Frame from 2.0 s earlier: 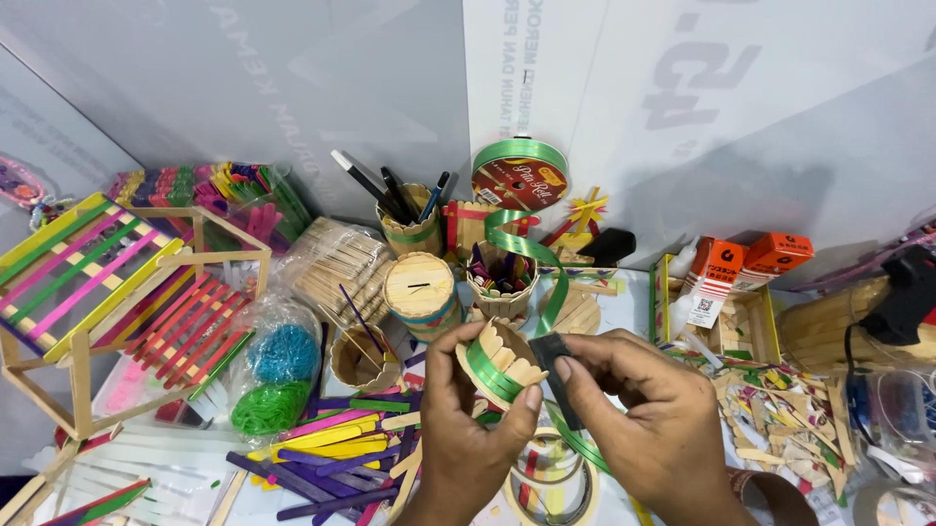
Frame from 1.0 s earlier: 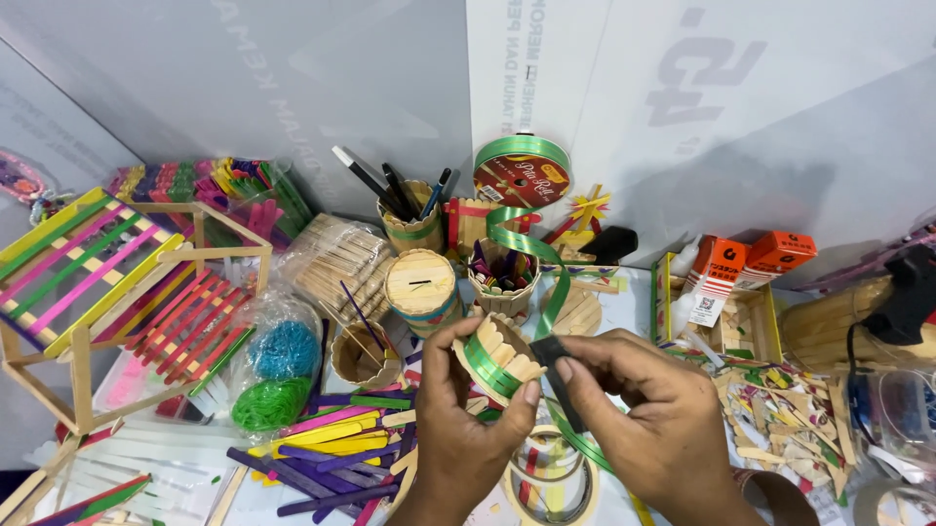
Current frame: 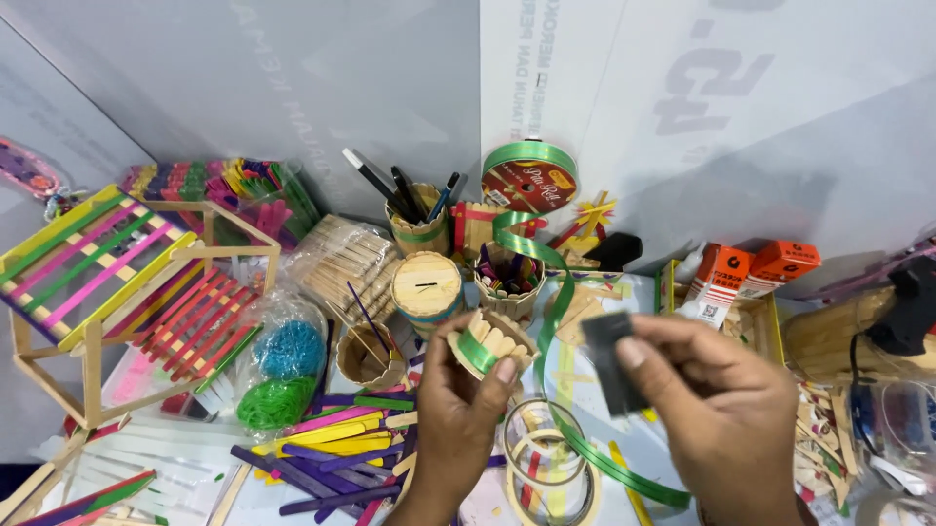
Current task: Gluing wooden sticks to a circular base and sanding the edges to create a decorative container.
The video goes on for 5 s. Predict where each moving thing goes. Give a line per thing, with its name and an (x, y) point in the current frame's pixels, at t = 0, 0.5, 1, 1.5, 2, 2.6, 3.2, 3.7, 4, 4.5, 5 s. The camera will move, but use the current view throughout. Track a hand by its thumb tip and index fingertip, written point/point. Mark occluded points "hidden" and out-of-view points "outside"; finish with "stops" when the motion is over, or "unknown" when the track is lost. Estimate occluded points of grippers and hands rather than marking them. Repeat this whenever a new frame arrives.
small wooden stick container with green ribbon band: (491, 346) (501, 351) (506, 354) (521, 358) (519, 361) (515, 360) (512, 359) (512, 368) (515, 373) (509, 369) (504, 363)
dark piece of sandpaper: (616, 362) (564, 352) (559, 352) (577, 349) (573, 350) (564, 348) (561, 350) (563, 361) (561, 365) (583, 349) (591, 398)
left hand: (509, 361)/(483, 325) (525, 367)/(496, 323) (531, 376)/(501, 325) (538, 379)/(514, 314) (533, 381)/(501, 304) (531, 380)/(494, 305) (534, 382)/(491, 301) (537, 389)/(496, 312) (538, 395)/(501, 314) (530, 388)/(498, 308) (529, 390)/(488, 325)
right hand: (624, 356)/(622, 322) (579, 370)/(563, 357) (592, 352)/(564, 354) (615, 350)/(578, 359) (584, 369)/(565, 370) (581, 387)/(563, 380) (595, 368)/(562, 374) (585, 397)/(563, 393) (589, 387)/(561, 390) (620, 353)/(592, 359) (586, 367)/(588, 387)

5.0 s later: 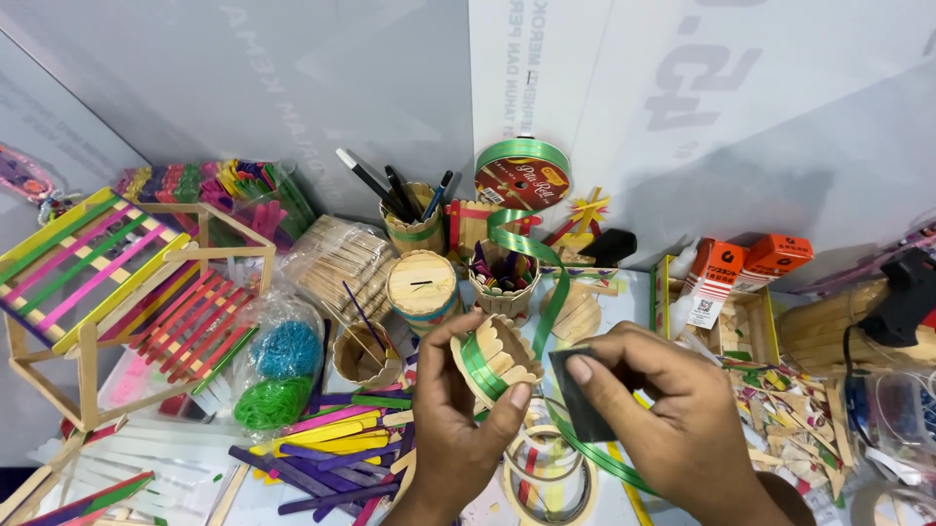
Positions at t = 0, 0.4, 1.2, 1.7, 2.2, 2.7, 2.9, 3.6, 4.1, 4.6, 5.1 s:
small wooden stick container with green ribbon band: (496, 361) (494, 366) (495, 370) (497, 371) (496, 365) (494, 357) (497, 364) (489, 366) (483, 364) (478, 366) (473, 366)
dark piece of sandpaper: (582, 394) (568, 411) (567, 412) (566, 411) (600, 368) (586, 373) (573, 374) (577, 368) (566, 366) (546, 379) (543, 379)
left hand: (521, 387)/(480, 323) (522, 392)/(470, 338) (528, 397)/(477, 343) (528, 394)/(479, 342) (522, 385)/(478, 335) (510, 375)/(473, 331) (521, 384)/(476, 337) (524, 389)/(467, 343) (517, 380)/(456, 349) stops
right hand: (577, 364)/(580, 383) (558, 373)/(573, 403) (559, 373)/(573, 401) (556, 376)/(562, 398) (601, 344)/(591, 350) (579, 352)/(586, 332) (569, 354)/(582, 351) (556, 370)/(561, 344) (560, 381)/(548, 324) (543, 396)/(533, 339) (541, 396)/(530, 339)

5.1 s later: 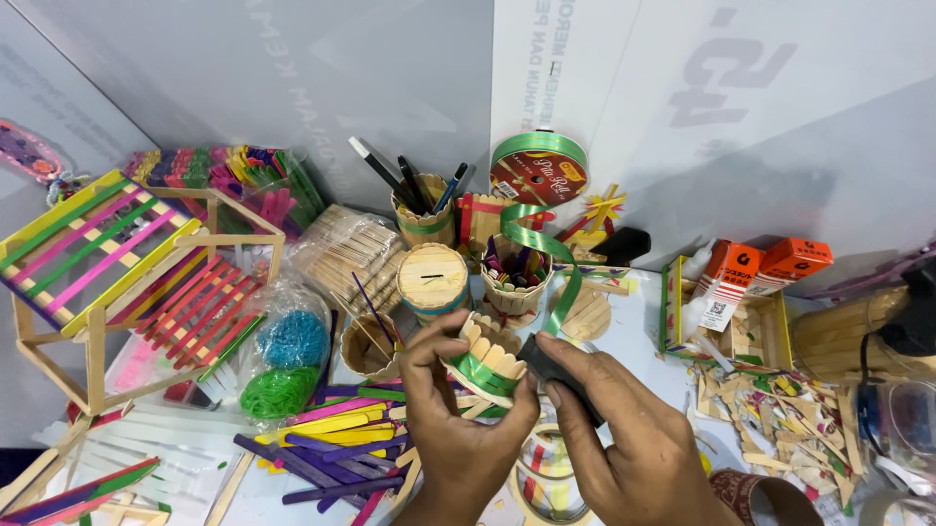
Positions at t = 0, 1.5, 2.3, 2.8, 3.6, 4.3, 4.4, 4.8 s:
small wooden stick container with green ribbon band: (486, 361) (491, 358) (495, 362) (494, 357) (500, 347) (493, 349) stops
dark piece of sandpaper: (559, 377) (583, 365) (570, 375) (565, 375) (553, 369) (555, 375) (556, 373) (573, 368)
left hand: (526, 376)/(466, 350) (529, 374)/(469, 346) (537, 373)/(482, 354) (532, 377)/(479, 345) (522, 369)/(487, 321) (512, 369)/(476, 326) stops
right hand: (556, 394)/(546, 336) (572, 391)/(577, 327) (552, 379)/(529, 350) (544, 402)/(526, 345) (567, 387)/(526, 333) (573, 388)/(532, 341) (568, 384)/(533, 342) (613, 377)/(552, 340)

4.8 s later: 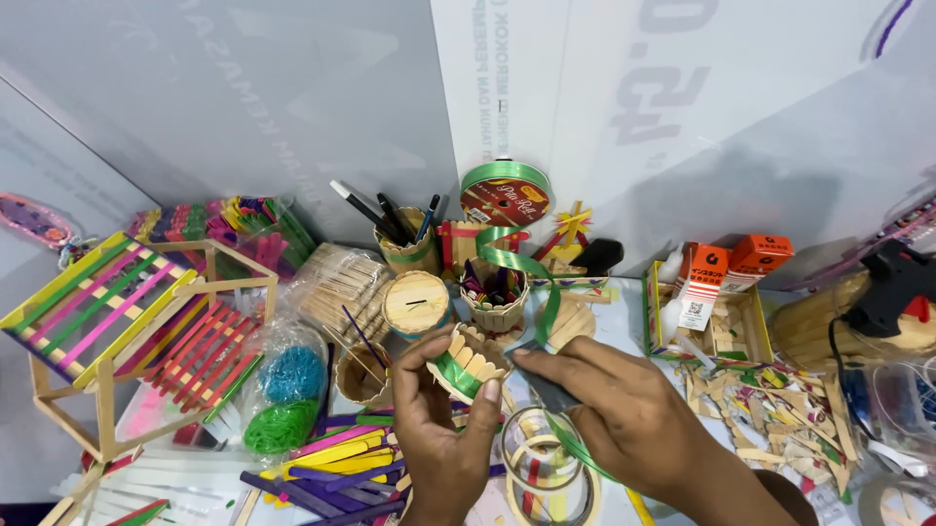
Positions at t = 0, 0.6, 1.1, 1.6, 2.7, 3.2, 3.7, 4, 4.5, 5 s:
small wooden stick container with green ribbon band: (468, 365) (466, 363) (462, 365) (467, 367) (483, 376) stops
dark piece of sandpaper: (544, 378) (541, 396) (527, 394) (543, 386) (532, 389) (549, 384) (535, 387) (540, 372) (534, 383) (543, 366)
left hand: (487, 381)/(448, 342) (486, 379)/(447, 340) (481, 381)/(444, 344) (485, 384)/(449, 345) (511, 396)/(472, 361) (513, 398)/(474, 365) (516, 401)/(483, 366) stops
right hand: (584, 384)/(521, 353) (585, 393)/(516, 375) (542, 395)/(503, 358) (542, 395)/(510, 371) (555, 385)/(513, 373) (569, 374)/(532, 370) (561, 382)/(526, 373) (560, 364)/(531, 356) (550, 390)/(525, 364) (557, 362)/(536, 345)

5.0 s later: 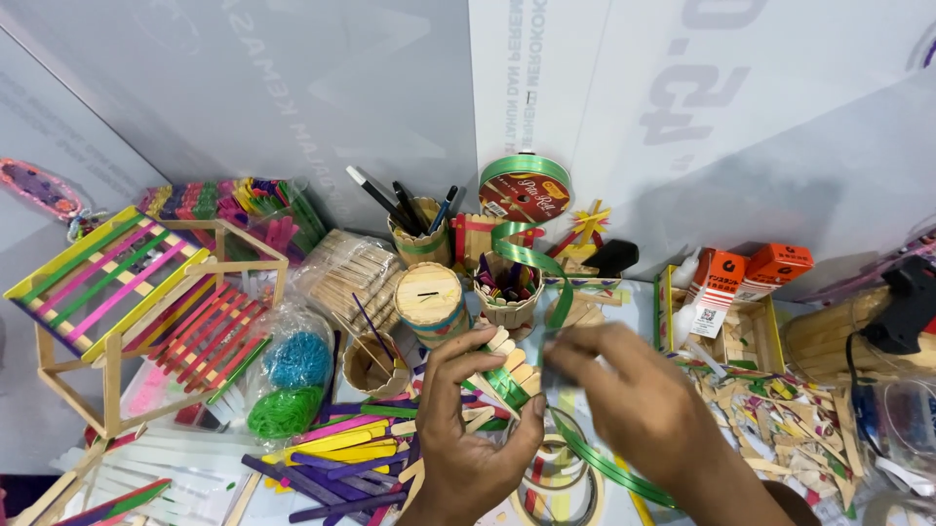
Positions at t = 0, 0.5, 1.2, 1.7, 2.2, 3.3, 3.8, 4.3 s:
dark piece of sandpaper: (559, 364) (555, 378) (546, 378) (546, 388) (574, 361) (552, 359) stops
right hand: (572, 361)/(553, 343) (580, 377)/(546, 365) (573, 385)/(539, 368) (572, 387)/(533, 378) (584, 363)/(564, 344) (582, 358)/(547, 344) (580, 367)/(541, 349) (583, 366)/(541, 350)

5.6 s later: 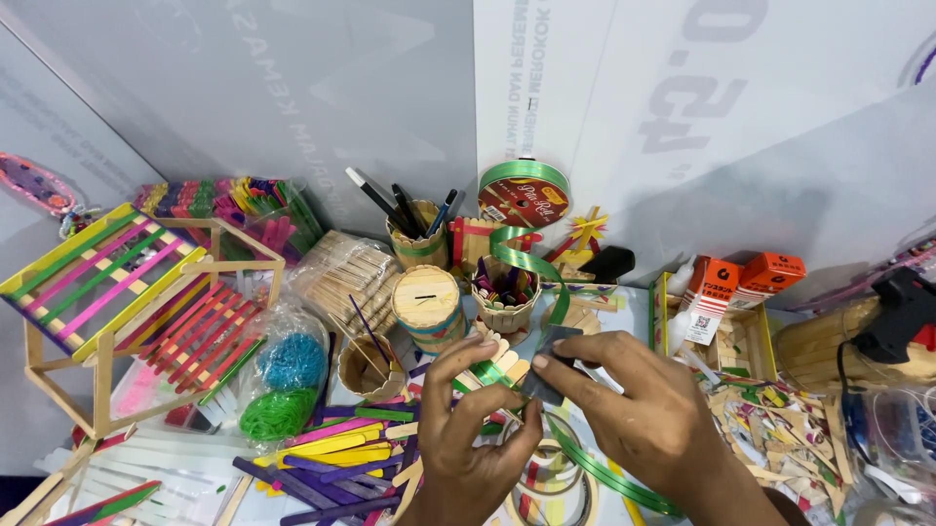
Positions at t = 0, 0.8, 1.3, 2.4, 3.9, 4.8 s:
small wooden stick container with green ribbon band: (494, 370) (520, 384) (516, 384) (539, 414) (549, 432) (516, 409)
dark piece of sandpaper: (550, 367) (572, 369) (580, 359) (576, 382) (577, 378) (559, 378)
left hand: (534, 396)/(515, 399) (546, 410)/(508, 384) (546, 408)/(510, 380) (562, 447)/(530, 395) (564, 465)/(537, 406) (469, 362)/(529, 357)
right hand: (583, 383)/(539, 362) (590, 372)/(562, 357) (607, 361)/(561, 359) (582, 377)/(570, 370) (581, 370)/(569, 358) (598, 383)/(551, 374)

